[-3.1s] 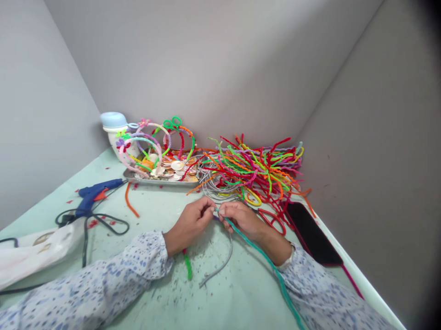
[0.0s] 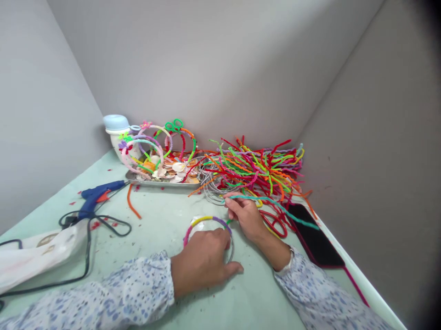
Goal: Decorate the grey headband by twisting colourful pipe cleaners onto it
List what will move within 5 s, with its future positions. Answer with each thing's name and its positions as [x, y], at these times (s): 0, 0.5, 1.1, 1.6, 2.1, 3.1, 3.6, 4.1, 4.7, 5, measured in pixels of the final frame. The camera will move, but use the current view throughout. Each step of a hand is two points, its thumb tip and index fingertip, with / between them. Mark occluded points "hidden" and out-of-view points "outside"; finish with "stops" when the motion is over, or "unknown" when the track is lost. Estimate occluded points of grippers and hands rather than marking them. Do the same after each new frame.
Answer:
grey headband partly wrapped in colours: [215, 219] [225, 203] [226, 197] [224, 196] [224, 196] [225, 195] [231, 195] [230, 199] [231, 192] [232, 190]
long teal pipe cleaner: [270, 201] [283, 204] [292, 214] [290, 233] [290, 236] [281, 251] [268, 259] [271, 259] [277, 252] [297, 196]
left hand: [240, 268]/[228, 251] [226, 235]/[227, 236] [226, 222]/[229, 216] [217, 211]/[222, 208] [220, 212]/[224, 211] [220, 208]/[224, 211] [218, 205]/[223, 210] [218, 207]/[223, 212] [218, 210]/[225, 216] [221, 213]/[223, 219]
right hand: [227, 198]/[223, 198] [234, 196]/[231, 195] [237, 198]/[234, 197] [228, 211]/[224, 207] [227, 210]/[223, 205] [227, 213]/[224, 209] [228, 214]/[230, 205] [228, 213]/[227, 208] stops

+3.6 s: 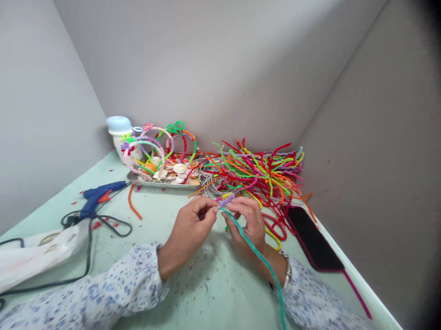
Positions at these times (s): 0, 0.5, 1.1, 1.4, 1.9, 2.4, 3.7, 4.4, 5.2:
long teal pipe cleaner: [265, 262] [269, 262] [274, 255] [295, 199] [275, 170] [277, 167] [240, 153] [229, 157] [219, 172]
left hand: [217, 208]/[222, 212] [216, 209]/[222, 214] [217, 212]/[223, 218] [219, 215]/[222, 221] [217, 217]/[219, 222] [217, 218]/[218, 223] [217, 212]/[218, 217] [216, 211]/[219, 211] [218, 210]/[221, 214]
right hand: [226, 216]/[228, 207] [226, 216]/[225, 210] [226, 215]/[223, 212] [225, 215]/[223, 211] [223, 211]/[224, 217] [222, 212]/[224, 218] [223, 215]/[223, 211] stops

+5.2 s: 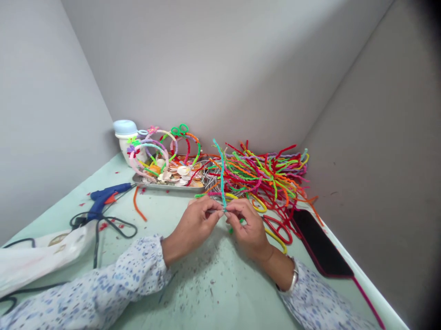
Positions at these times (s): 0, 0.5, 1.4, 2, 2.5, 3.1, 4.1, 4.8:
long teal pipe cleaner: [223, 174] [220, 176] [216, 175] [216, 175] [214, 174] [213, 176] [212, 179] [211, 183]
left hand: [222, 212]/[224, 215] [222, 222]/[227, 223] [220, 221]/[222, 224] [217, 218]/[221, 220] [218, 220]/[222, 221] [220, 221]/[224, 222] [221, 223]/[224, 223] [220, 225]/[225, 227]
right hand: [230, 215]/[225, 210] [232, 223]/[227, 219] [232, 224]/[225, 218] [231, 220]/[224, 216] [230, 222]/[224, 218] [232, 222]/[226, 220] [230, 225]/[227, 223] [228, 227]/[226, 225]

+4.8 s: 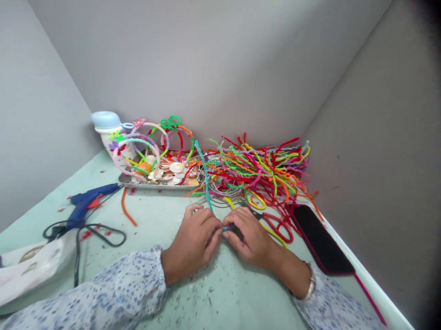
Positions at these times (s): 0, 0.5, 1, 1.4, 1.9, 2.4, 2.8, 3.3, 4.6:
left hand: [219, 231]/[224, 232] [219, 232]/[224, 234] [213, 224]/[212, 209] [220, 224]/[223, 220] [222, 229]/[223, 229] [221, 228]/[222, 232] [221, 229]/[221, 234] stops
right hand: [228, 232]/[226, 230] [229, 231]/[228, 233] [234, 222]/[232, 224] [230, 224]/[228, 224] [231, 228]/[228, 226] [231, 228]/[227, 227] [230, 229]/[227, 229] stops

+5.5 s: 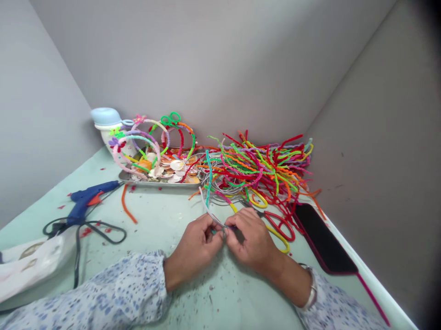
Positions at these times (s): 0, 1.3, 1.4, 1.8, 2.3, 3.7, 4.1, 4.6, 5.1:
grey headband partly wrapped in colours: [234, 208] [236, 210] [237, 210] [244, 201] [239, 207] [238, 210] [240, 208] stops
long teal pipe cleaner: [210, 183] [197, 188] [199, 186] [202, 186] [177, 283] [167, 290] [162, 281] [156, 266] [156, 264]
left hand: [223, 232]/[222, 236] [220, 236]/[228, 231] [222, 244]/[231, 235] [229, 230]/[228, 218] [219, 237]/[231, 229] [222, 231]/[229, 227] [221, 231]/[227, 229] [223, 230]/[226, 233] [223, 230]/[225, 233]
right hand: [229, 231]/[227, 230] [236, 225]/[232, 227] [239, 223]/[235, 224] [240, 226]/[237, 231] [237, 232]/[234, 236] [233, 230]/[230, 233] stops

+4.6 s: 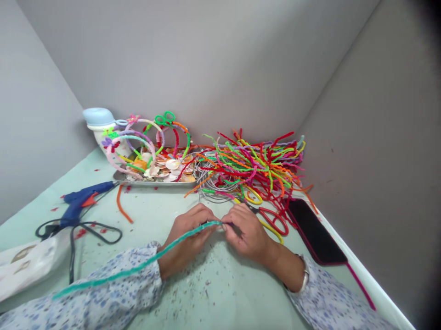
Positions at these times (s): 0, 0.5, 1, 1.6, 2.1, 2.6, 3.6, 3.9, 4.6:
long teal pipe cleaner: [153, 259] [152, 258] [144, 234] [144, 237] [153, 205] [160, 191] [167, 181] [177, 175] [175, 187]
left hand: [217, 224]/[221, 227] [218, 224]/[220, 227] [216, 221]/[215, 228] [217, 221]/[218, 227] [216, 221]/[209, 237] [215, 220]/[212, 232] [215, 222]/[215, 220] [215, 222]/[224, 218] [215, 221]/[222, 220]

